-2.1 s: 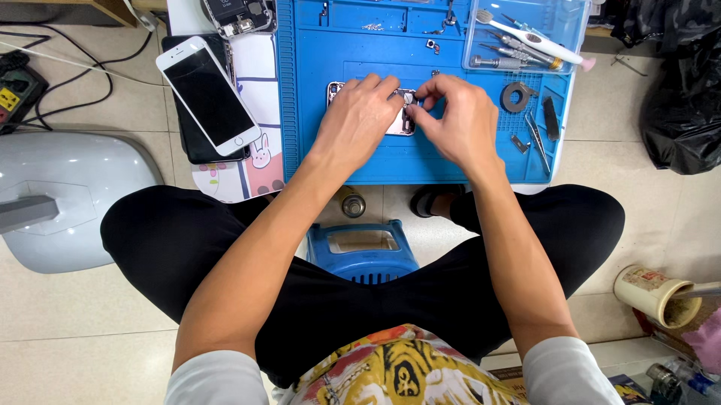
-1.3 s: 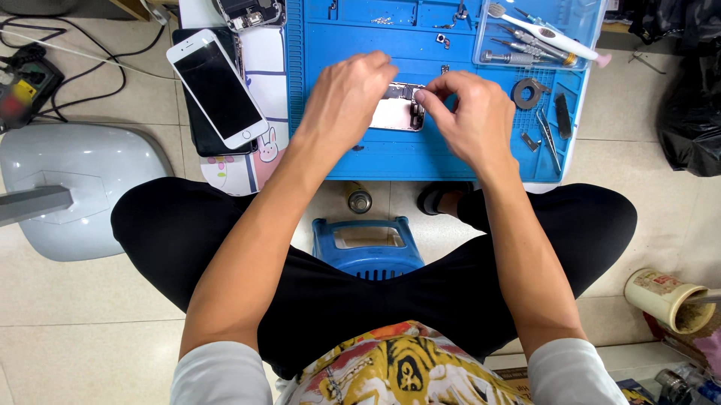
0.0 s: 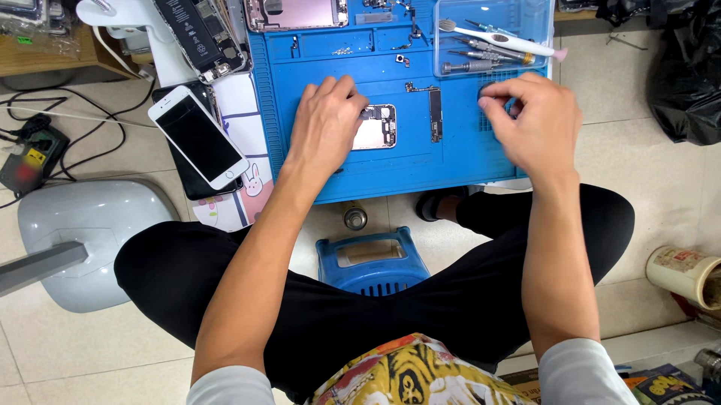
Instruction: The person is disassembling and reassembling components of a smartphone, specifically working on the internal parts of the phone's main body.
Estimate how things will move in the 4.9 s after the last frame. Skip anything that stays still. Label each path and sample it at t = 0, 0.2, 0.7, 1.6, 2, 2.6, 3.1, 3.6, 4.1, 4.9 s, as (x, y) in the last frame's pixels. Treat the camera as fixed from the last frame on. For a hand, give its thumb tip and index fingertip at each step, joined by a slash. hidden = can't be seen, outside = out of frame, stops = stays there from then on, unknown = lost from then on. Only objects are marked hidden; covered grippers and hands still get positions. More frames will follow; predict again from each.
small metal bracket: (503, 141) (503, 141) (498, 140) (400, 126) (381, 126) (383, 126) (382, 125) (387, 125) (389, 128) (388, 135)
left hand: (355, 116)/(359, 108) (357, 117)/(362, 106) (366, 120)/(363, 99) (363, 138)/(372, 134) (357, 143)/(368, 144) (359, 145)/(379, 136) (356, 149)/(371, 144) (365, 154)/(373, 137) (362, 148)/(378, 134) (368, 161)/(379, 134)
right hand: (484, 98)/(482, 97) (528, 113)/(526, 112) (499, 143)/(503, 136) (407, 136)/(397, 118) (391, 128)/(380, 120) (387, 127)/(383, 119) (385, 127)/(383, 123) (395, 122)/(394, 118) (397, 126)/(398, 124) (398, 139)/(398, 138)

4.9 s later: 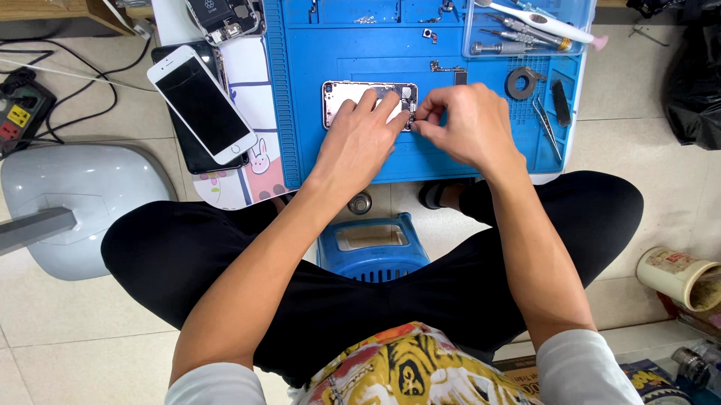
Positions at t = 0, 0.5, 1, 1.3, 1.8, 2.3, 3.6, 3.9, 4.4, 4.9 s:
curved metal tweezers: (546, 127) (546, 127) (546, 127) (546, 127) (546, 127) (546, 127) (456, 123) (451, 124) stops
left hand: (386, 144)/(402, 115) (387, 145)/(403, 117) (389, 145)/(401, 117) (391, 146)/(401, 121) (394, 149)/(400, 123) (382, 139)/(398, 129) (388, 162)/(401, 128) (386, 153)/(403, 129) (382, 143)/(402, 129) (380, 143)/(404, 128)
right hand: (423, 123)/(423, 121) (421, 124)/(420, 121) (421, 121)/(419, 122) (419, 119)/(419, 119) (429, 102)/(433, 105) (575, 105)/(582, 95) (443, 118)/(443, 118) (437, 121)/(438, 121) stops

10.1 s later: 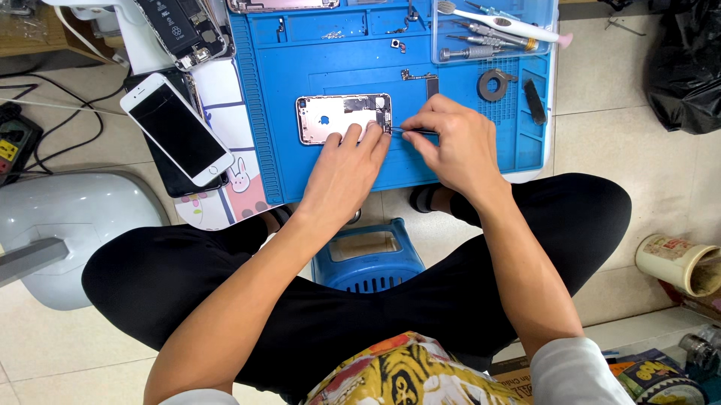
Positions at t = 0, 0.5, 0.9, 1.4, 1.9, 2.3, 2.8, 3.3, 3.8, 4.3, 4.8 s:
left hand: (363, 162)/(384, 139) (364, 160)/(383, 138) (367, 161)/(382, 137) (379, 172)/(384, 140) (380, 176)/(383, 140) (383, 177)/(384, 140) (381, 172)/(383, 139) (382, 175)/(383, 140) (381, 174)/(383, 139) (379, 167)/(380, 134) (387, 120)/(388, 94)

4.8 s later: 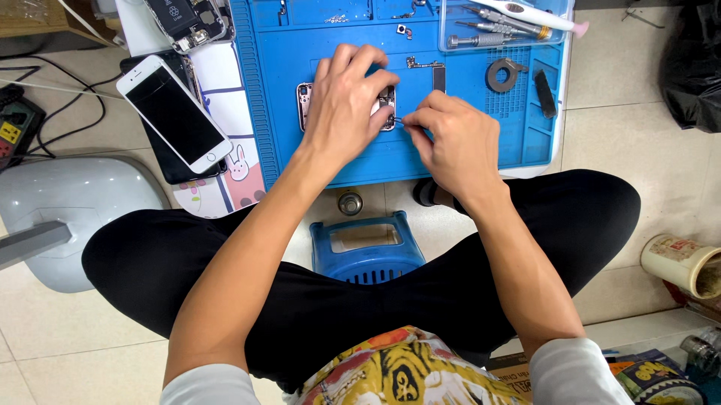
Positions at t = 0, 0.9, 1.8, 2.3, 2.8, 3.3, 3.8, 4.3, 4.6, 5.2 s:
curved metal tweezers: (424, 127) (421, 126) (421, 129) (423, 132) (426, 133) (429, 127) (434, 124) (436, 117) (457, 119) hidden
left hand: (391, 110)/(393, 82) (390, 115)/(398, 71) (390, 115)/(397, 75) (391, 116)/(397, 78) (392, 116)/(397, 78) (392, 120)/(394, 82) (392, 118)/(394, 87) (390, 115)/(395, 92) (383, 126)/(393, 93) (369, 135)/(384, 82)
right hand: (411, 122)/(407, 122) (410, 121)/(407, 122) (410, 122)/(406, 123) (409, 124)/(404, 124) (410, 125)/(411, 124) (413, 119)/(416, 111) (421, 114)/(421, 114) (424, 116)/(426, 109) (447, 116)/(451, 115) (466, 113)/(481, 116)

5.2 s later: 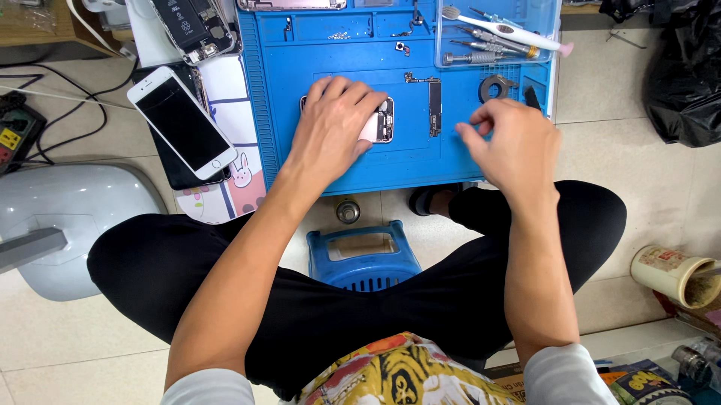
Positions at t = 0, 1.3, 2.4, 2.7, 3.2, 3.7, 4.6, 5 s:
rose gold phone housing: (347, 119) (382, 146) (386, 145) (386, 146) (376, 160) (374, 167) stops
left hand: (368, 145)/(382, 95) (392, 119)/(399, 106) (396, 119)/(401, 103) (395, 127)/(385, 86) (389, 123)/(401, 105) (385, 117)/(401, 109) (386, 122)/(402, 108) (387, 123)/(402, 107)
right hand: (459, 126)/(474, 128) (409, 116)/(416, 104) (414, 116)/(414, 110) (414, 116)/(412, 108) (397, 127)/(393, 124) stops

